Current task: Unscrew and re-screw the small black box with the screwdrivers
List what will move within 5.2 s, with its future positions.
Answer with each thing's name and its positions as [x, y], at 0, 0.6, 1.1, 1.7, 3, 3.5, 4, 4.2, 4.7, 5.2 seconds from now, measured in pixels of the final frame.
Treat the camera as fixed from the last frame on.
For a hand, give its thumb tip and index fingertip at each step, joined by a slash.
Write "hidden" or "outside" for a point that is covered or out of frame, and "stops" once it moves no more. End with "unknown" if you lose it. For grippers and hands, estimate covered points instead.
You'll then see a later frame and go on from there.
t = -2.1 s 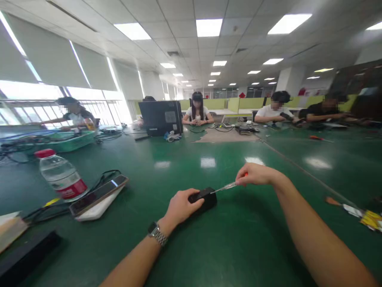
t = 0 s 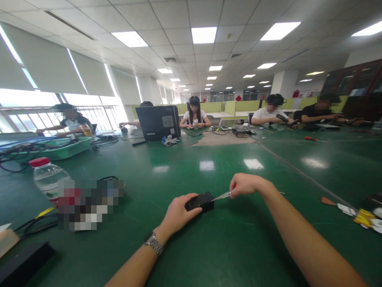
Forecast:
small black box: [200, 203] [199, 201] [202, 204] [199, 203] hidden [69, 250] stops
small black box: [24, 265] [24, 265] [24, 265] [24, 265] [24, 265] [133, 231] [178, 218] [189, 214] [226, 228] [224, 228]
thin clear-handled screwdriver: [223, 196] [217, 198] [217, 196] [213, 199] [222, 180] stops
orange and black screwdriver: [252, 187] [250, 189] [244, 189] [238, 200] [248, 198] [249, 198] [248, 197] [250, 193] [238, 184] [234, 188]
right hand: [233, 198]/[234, 198] [228, 198]/[231, 201] [224, 197]/[224, 196] [217, 200]/[216, 199] [227, 186]/[228, 185] [227, 185]/[228, 185] [227, 186]/[228, 182] [225, 182]/[228, 179] [231, 157]/[236, 166] [226, 162]/[231, 170]

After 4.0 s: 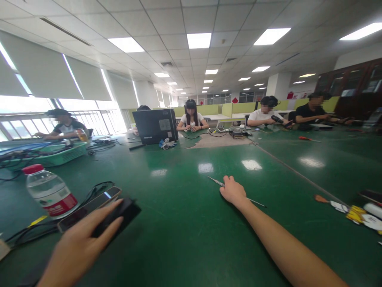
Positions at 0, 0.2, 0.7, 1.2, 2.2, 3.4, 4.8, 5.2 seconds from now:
small black box: [171, 221] [186, 217] [223, 229] stops
orange and black screwdriver: [245, 198] [247, 194] [232, 184] [229, 189] [229, 191] [232, 192] [233, 188] [232, 188]
right hand: [225, 187]/[225, 183] [222, 183]/[225, 180] [225, 159]/[231, 167] [221, 164]/[225, 171] [218, 169]/[220, 176] [229, 167]/[229, 173] [231, 161]/[232, 170] [228, 163]/[230, 171]

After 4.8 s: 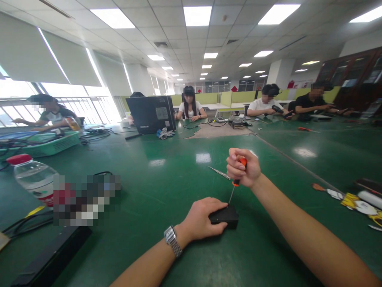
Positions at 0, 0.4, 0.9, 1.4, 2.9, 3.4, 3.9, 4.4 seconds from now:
orange and black screwdriver: [238, 178] [236, 178] [236, 176] [240, 179] [244, 184] [231, 184] [227, 180] [227, 178]
left hand: [225, 227]/[230, 207] [225, 225]/[230, 206] [225, 225]/[229, 206] [225, 227]/[229, 207] [229, 226]/[229, 207] [228, 223]/[228, 204] [230, 220]/[226, 203] [228, 220]/[225, 201]
right hand: [235, 151]/[236, 160] [233, 153]/[234, 161] [245, 151]/[235, 165] [250, 157]/[240, 167] [257, 159]/[247, 165] [228, 161]/[227, 167] [221, 159]/[221, 166] [224, 161]/[224, 161]

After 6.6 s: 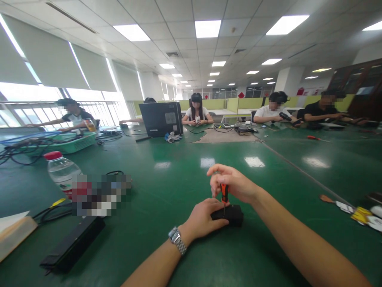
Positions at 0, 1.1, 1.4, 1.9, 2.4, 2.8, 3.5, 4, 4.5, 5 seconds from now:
small black box: [227, 215] [228, 215] [228, 215] [216, 202] [201, 192] stops
thin clear-handled screwdriver: [225, 185] [225, 185] [225, 185] [225, 185] [223, 175] [219, 184] [223, 178] [219, 183] [221, 201] [221, 193]
orange and black screwdriver: [225, 197] [227, 195] [228, 193] [237, 178] [243, 168] [234, 174] [241, 170] [237, 175] [248, 195] [251, 188]
left hand: [228, 224]/[231, 205] [229, 224]/[231, 205] [229, 223]/[230, 205] [216, 205]/[215, 194] [200, 188]/[198, 187] [201, 190]/[199, 187] [200, 189]/[198, 187] [202, 192]/[200, 187] [204, 195]/[202, 189] [204, 196]/[202, 189]
right hand: [217, 181]/[210, 176] [216, 179]/[211, 176] [216, 178]/[212, 177] [230, 177]/[235, 175] [232, 171]/[230, 173] [225, 178]/[224, 180] [231, 174]/[230, 175] [227, 179]/[227, 180] [232, 210]/[232, 207] [231, 202]/[231, 198]

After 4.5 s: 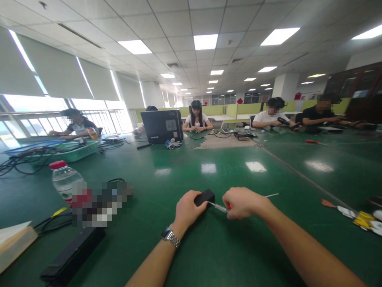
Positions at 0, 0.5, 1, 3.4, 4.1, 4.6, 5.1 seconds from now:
small black box: [75, 254] [75, 254] [75, 254] hidden [218, 217] stops
small black box: [204, 199] [203, 199] [204, 197] [54, 243] stops
thin clear-handled screwdriver: [219, 207] [220, 199] [222, 197] [230, 190] stops
orange and black screwdriver: [248, 201] [251, 193] [247, 194] hidden [231, 182] [228, 183] [225, 184]
right hand: [232, 217]/[233, 214] [232, 208]/[231, 205] [233, 202]/[232, 199] [234, 172]/[235, 173] [226, 161]/[228, 167] [221, 167]/[221, 169] [218, 166]/[218, 166]

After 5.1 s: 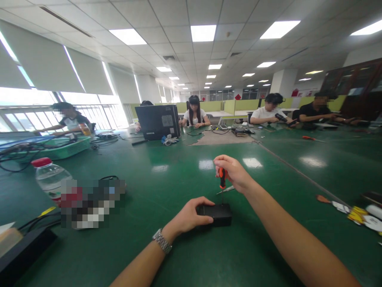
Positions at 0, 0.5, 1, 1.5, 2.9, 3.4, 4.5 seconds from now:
orange and black screwdriver: [223, 182] [225, 183] [222, 183] [224, 184] [219, 194] stops
right hand: [215, 163]/[215, 163] [217, 169]/[214, 167] [216, 169]/[212, 164] [215, 170]/[210, 166] [212, 179]/[210, 180] [209, 181]/[205, 175] [209, 183]/[204, 176]

